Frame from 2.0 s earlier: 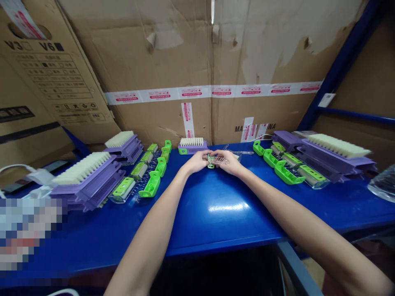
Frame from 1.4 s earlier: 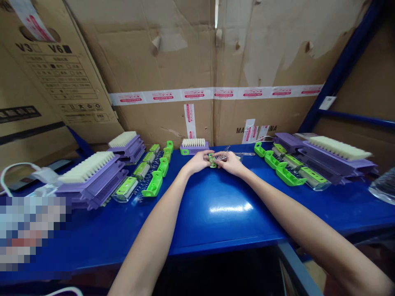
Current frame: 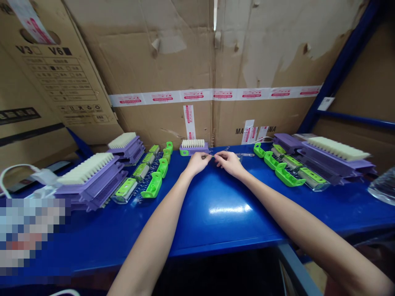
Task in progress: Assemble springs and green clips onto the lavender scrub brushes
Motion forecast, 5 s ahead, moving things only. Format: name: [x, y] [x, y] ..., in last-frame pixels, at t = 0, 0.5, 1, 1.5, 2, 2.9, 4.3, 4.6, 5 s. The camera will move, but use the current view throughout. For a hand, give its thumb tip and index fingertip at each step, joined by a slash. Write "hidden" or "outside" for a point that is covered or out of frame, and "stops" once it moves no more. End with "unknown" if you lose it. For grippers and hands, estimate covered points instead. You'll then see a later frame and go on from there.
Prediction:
lavender scrub brush with white bristles: [194, 147] [194, 147] [193, 147] [193, 148] [193, 149] [199, 149] [206, 150] stops
flat green clip plate: [213, 156] [214, 154] [216, 153] [221, 160] [222, 163] [215, 166] [207, 162] stops
metal coil spring: [214, 140] [216, 141] [215, 146] [212, 153] [214, 157] hidden hidden hidden hidden
left hand: [211, 156]/[212, 159] [205, 160]/[205, 151] [204, 160]/[203, 149] [205, 158]/[201, 152] [199, 159]/[199, 155] [196, 160]/[201, 155] [200, 158]/[205, 157] [199, 158]/[204, 157] [206, 163]/[205, 158]
right hand: [214, 156]/[212, 158] [217, 154]/[217, 156] [220, 151]/[221, 153] [224, 156]/[225, 154] [227, 159]/[224, 157] [217, 165]/[215, 162] [210, 164]/[211, 163] [210, 163]/[210, 164] [211, 163]/[210, 160]

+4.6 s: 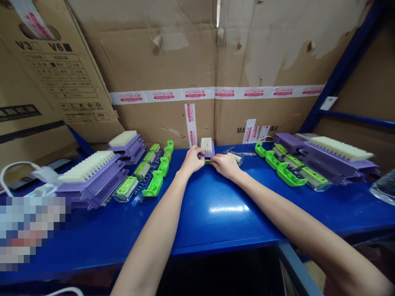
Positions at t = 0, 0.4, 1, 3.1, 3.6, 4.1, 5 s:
small cream brush insert with green base: [235, 157] [235, 157] [235, 157] [235, 157] [235, 157] [238, 155] [243, 152]
clear plastic cover: hidden hidden hidden [235, 160] [235, 160] [237, 158] [240, 152]
left hand: [201, 157]/[205, 156] [208, 162]/[206, 157] [206, 162]/[204, 157] [204, 155]/[205, 152] [205, 157]/[204, 151] [206, 158]/[203, 151] [204, 157]/[202, 145]

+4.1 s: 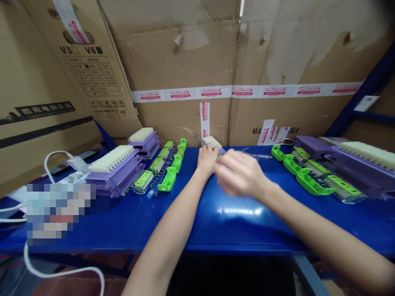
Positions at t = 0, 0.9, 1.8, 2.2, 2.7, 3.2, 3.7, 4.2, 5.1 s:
lavender scrub brush with white bristles: [212, 146] [212, 149] [209, 154] [209, 152] [209, 151] [211, 152] [212, 153] [212, 154] [213, 148]
small cream brush insert with green base: [253, 157] [258, 153] [244, 150] [233, 154] stops
right hand: [223, 165]/[220, 164] [257, 142]/[253, 145] [242, 149]/[241, 138] [232, 154]/[232, 148] [232, 151]/[233, 148] [231, 152]/[233, 144] [231, 152]/[234, 139] [231, 151]/[232, 138] [236, 145]/[230, 153]

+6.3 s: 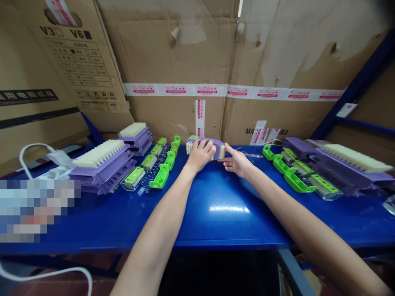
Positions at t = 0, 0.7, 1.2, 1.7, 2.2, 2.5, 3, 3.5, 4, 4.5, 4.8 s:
small cream brush insert with green base: [222, 152] [214, 143] [220, 147] [223, 151] [225, 154] [224, 155] [227, 153] stops
clear plastic cover: hidden [241, 158] [224, 160] [224, 159] [226, 158] [225, 157] [227, 155] stops
left hand: [212, 152]/[215, 148] [206, 153]/[205, 141] [212, 156]/[212, 144] [213, 158]/[216, 146] [214, 160]/[220, 145] [213, 159]/[220, 146] [217, 160]/[223, 146] stops
right hand: [224, 144]/[222, 149] [237, 159]/[246, 146] [224, 155]/[230, 140] [223, 156]/[232, 140] [225, 154]/[234, 138] [223, 154]/[232, 138] [224, 153]/[231, 141] stops

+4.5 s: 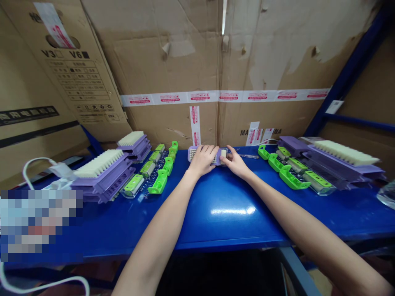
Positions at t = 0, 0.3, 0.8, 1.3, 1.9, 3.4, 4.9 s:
small cream brush insert with green base: [223, 155] [224, 155] [223, 155] [224, 154] [220, 154] [213, 151] [213, 151]
clear plastic cover: [224, 157] [224, 157] [224, 158] [224, 157] [221, 155] [214, 154] [215, 153]
left hand: [214, 162]/[218, 148] [214, 162]/[218, 148] [214, 163]/[218, 147] [214, 162]/[219, 148] [212, 161]/[211, 145] [203, 157]/[200, 146] [203, 157]/[200, 146]

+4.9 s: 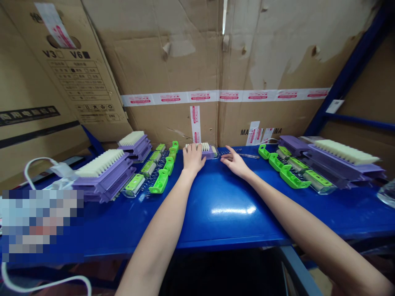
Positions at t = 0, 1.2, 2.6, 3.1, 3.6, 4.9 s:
hollow lavender brush housing: [293, 142] [293, 142] [293, 142] [289, 134] [285, 126] [236, 173]

